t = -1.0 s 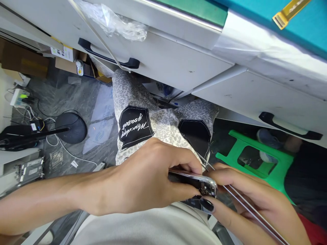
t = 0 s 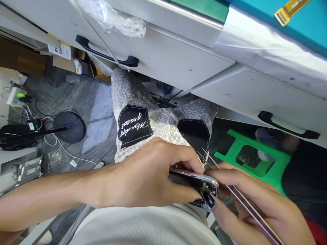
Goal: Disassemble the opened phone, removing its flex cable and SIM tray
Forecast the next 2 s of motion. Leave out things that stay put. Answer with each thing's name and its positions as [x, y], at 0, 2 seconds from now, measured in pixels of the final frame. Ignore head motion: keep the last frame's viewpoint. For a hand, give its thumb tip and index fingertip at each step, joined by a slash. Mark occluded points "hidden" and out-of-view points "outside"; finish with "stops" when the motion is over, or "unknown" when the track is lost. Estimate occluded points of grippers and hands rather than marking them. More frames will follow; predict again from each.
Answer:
opened silver phone: [193, 184] [195, 192]
metal tweezers: [243, 199] [249, 207]
left hand: [197, 190]/[202, 185] [189, 191]/[204, 200]
right hand: [214, 195]/[209, 186] [216, 203]/[217, 200]

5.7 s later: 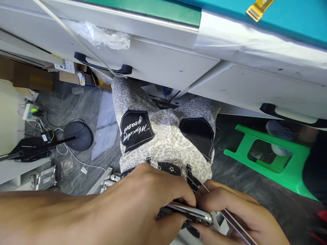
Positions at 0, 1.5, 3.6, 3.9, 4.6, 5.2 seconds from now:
opened silver phone: [179, 210] [182, 193] [189, 197] [191, 199] [201, 204] [192, 205]
metal tweezers: hidden [220, 203] [218, 207] [220, 208] [223, 209] [228, 209]
left hand: [175, 206]/[193, 214] [185, 201]/[192, 207] [185, 197]/[174, 209] [183, 200]/[171, 216] [182, 203]/[193, 206] [174, 204]/[163, 209]

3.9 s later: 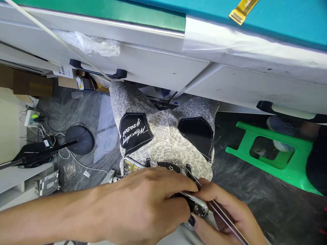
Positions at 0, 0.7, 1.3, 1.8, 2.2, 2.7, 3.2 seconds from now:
opened silver phone: [189, 201] [199, 206] [190, 207] [191, 220] [192, 216] [189, 206] [182, 202]
metal tweezers: [219, 210] [222, 210] [225, 210] [220, 213] [223, 213] [228, 211] [235, 209]
left hand: [181, 202]/[169, 219] [180, 206]/[191, 208] [173, 207]/[161, 212] [160, 220]/[163, 223] [164, 211]/[163, 222] [174, 212]/[165, 219] [174, 203]/[165, 206]
right hand: [192, 207]/[196, 210] [193, 209]/[195, 208] [194, 212]/[191, 211] [195, 230]/[191, 226] [198, 221]/[195, 217] [198, 217]/[192, 212] [196, 202]/[197, 215]

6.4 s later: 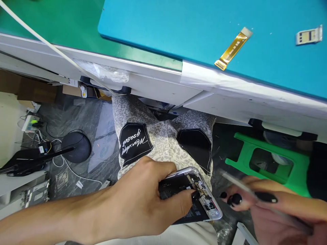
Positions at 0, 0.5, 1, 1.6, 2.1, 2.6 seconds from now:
opened silver phone: [181, 191] [185, 195] [186, 193] [189, 197] [195, 203] [186, 202]
metal tweezers: hidden hidden [248, 202] [249, 204] [249, 207] [249, 212]
left hand: [186, 191]/[167, 199] [191, 204]/[176, 211] [183, 195]/[174, 200] [183, 203]/[172, 205] [185, 199]/[170, 214] [179, 203]/[170, 207]

